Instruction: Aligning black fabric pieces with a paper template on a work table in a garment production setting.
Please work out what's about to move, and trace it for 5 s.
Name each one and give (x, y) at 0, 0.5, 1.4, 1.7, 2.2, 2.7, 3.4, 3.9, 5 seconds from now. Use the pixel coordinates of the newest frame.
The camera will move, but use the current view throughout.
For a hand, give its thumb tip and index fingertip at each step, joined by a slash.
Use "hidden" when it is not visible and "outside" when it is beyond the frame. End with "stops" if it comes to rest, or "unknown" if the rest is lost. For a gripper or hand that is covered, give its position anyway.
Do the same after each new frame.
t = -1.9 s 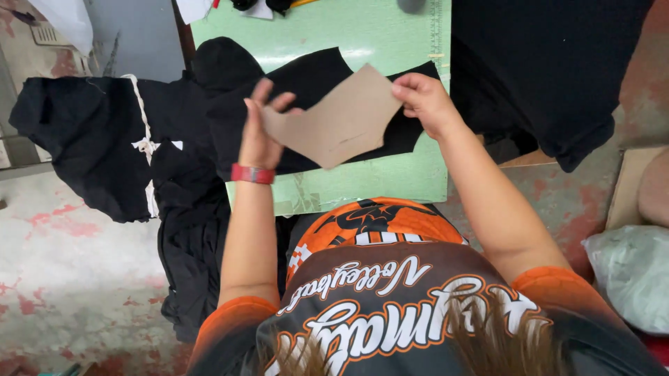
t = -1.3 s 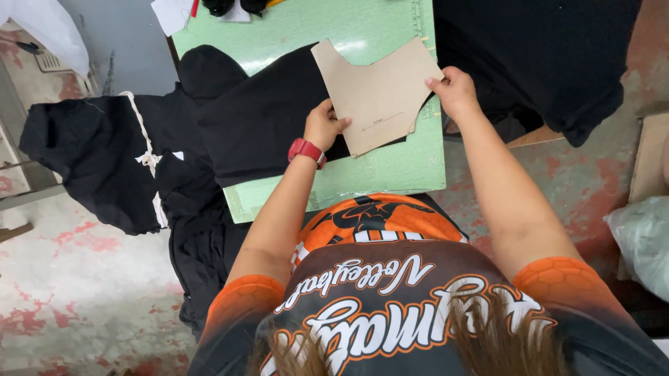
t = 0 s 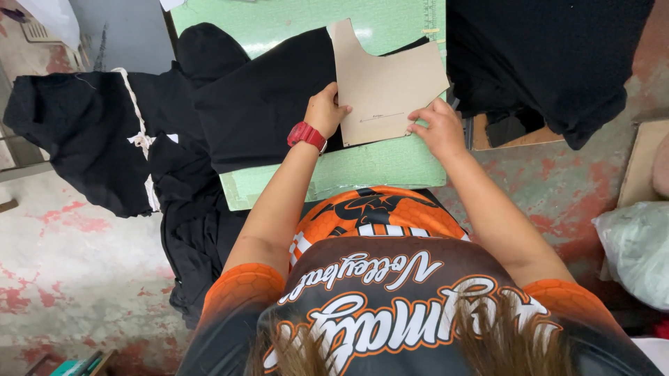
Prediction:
left hand: (347, 107)/(336, 86) (346, 109)/(332, 87) (344, 109)/(335, 90) (345, 110)/(333, 83) (355, 134)/(367, 113) (380, 129)/(396, 131) (377, 129)/(393, 132) (375, 130)/(392, 133) (368, 112)/(388, 99)
right hand: (410, 128)/(411, 118) (409, 129)/(410, 117) (409, 131)/(408, 116) (409, 130)/(408, 115) (410, 127)/(415, 109) (420, 141)/(416, 130) (407, 141)/(410, 135) (408, 132)/(413, 133) (362, 147)/(368, 147)

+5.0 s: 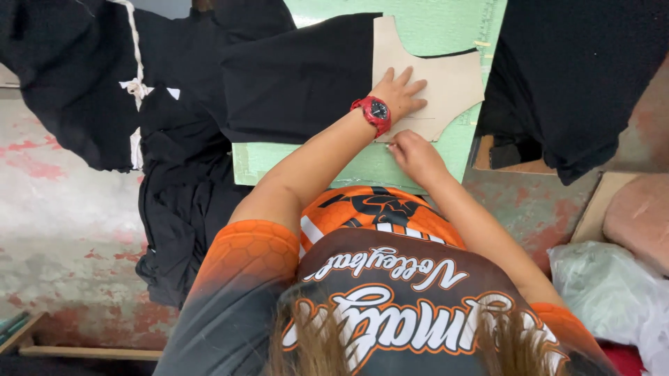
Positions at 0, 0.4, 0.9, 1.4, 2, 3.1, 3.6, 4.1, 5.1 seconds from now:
gray thread cone: hidden hidden hidden hidden hidden outside (525, 49) (401, 137) (528, 100)
left hand: (402, 111)/(424, 103) (401, 105)/(422, 103) (382, 128)/(422, 103) (378, 132)/(421, 102) (385, 123)/(424, 105) (381, 84)/(367, 59) (376, 77)/(371, 78) (377, 95)/(364, 97) (378, 78)/(373, 76)
right hand: (392, 145)/(396, 146) (376, 142)/(374, 137) (378, 144)/(385, 147) (433, 144)/(440, 150) (429, 143)/(434, 147) outside (517, 47)/(519, 33) (387, 153)/(404, 131) (510, 101)/(542, 93)

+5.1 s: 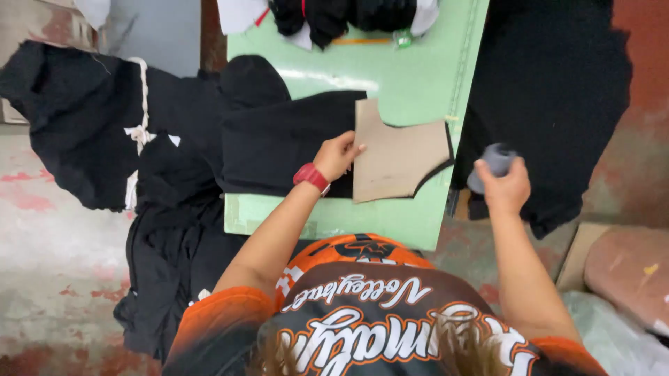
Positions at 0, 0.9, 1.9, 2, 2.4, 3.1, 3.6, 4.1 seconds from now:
beige paper template: (397, 155) outside stops
black fabric piece: (293, 138) (336, 146) (278, 159) (280, 166) (279, 173) (265, 172) (293, 266) (327, 210)
gray thread cone: (491, 167) (449, 65) stops
left hand: (360, 142)/(356, 140) (314, 101)/(310, 90) (292, 177)/(284, 180) (284, 167)/(282, 167) (271, 152)/(269, 156) (103, 175)/(89, 173) outside (14, 272)/(8, 268)
right hand: (477, 166)/(503, 161) (433, 119)/(441, 112) (300, 154)/(300, 150) (299, 151)/(298, 147) (290, 153)/(283, 141) (509, 110)/(506, 113) (639, 103)/(636, 108) (585, 199)/(597, 186)

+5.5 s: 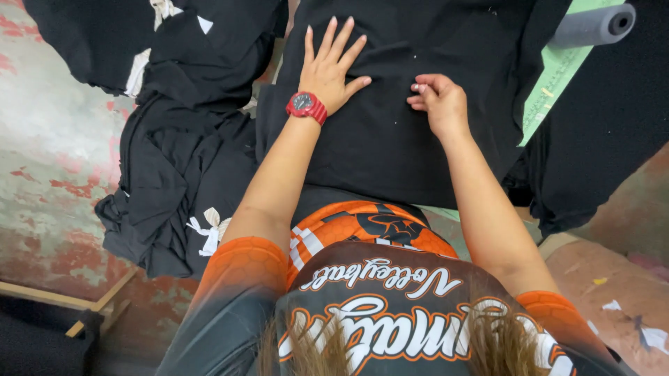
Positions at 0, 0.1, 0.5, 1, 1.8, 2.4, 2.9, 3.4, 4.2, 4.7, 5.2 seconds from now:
black fabric piece: (402, 104) (402, 104) (402, 104) (402, 104) (402, 104) (417, 95) (588, 240) outside (652, 155) hidden hidden
left hand: (371, 75)/(366, 34) (372, 73)/(366, 31) (369, 75)/(366, 33) (370, 76)/(366, 33) (368, 77)/(363, 31) (282, 152)/(268, 150) (622, 133)/(572, 92) unknown
right hand: (424, 88)/(416, 80) (423, 82)/(420, 78) (415, 86)/(412, 84) (412, 86)/(414, 89) (401, 106)/(408, 110) (473, 187)/(488, 195) (641, 267)/(632, 258) outside unknown

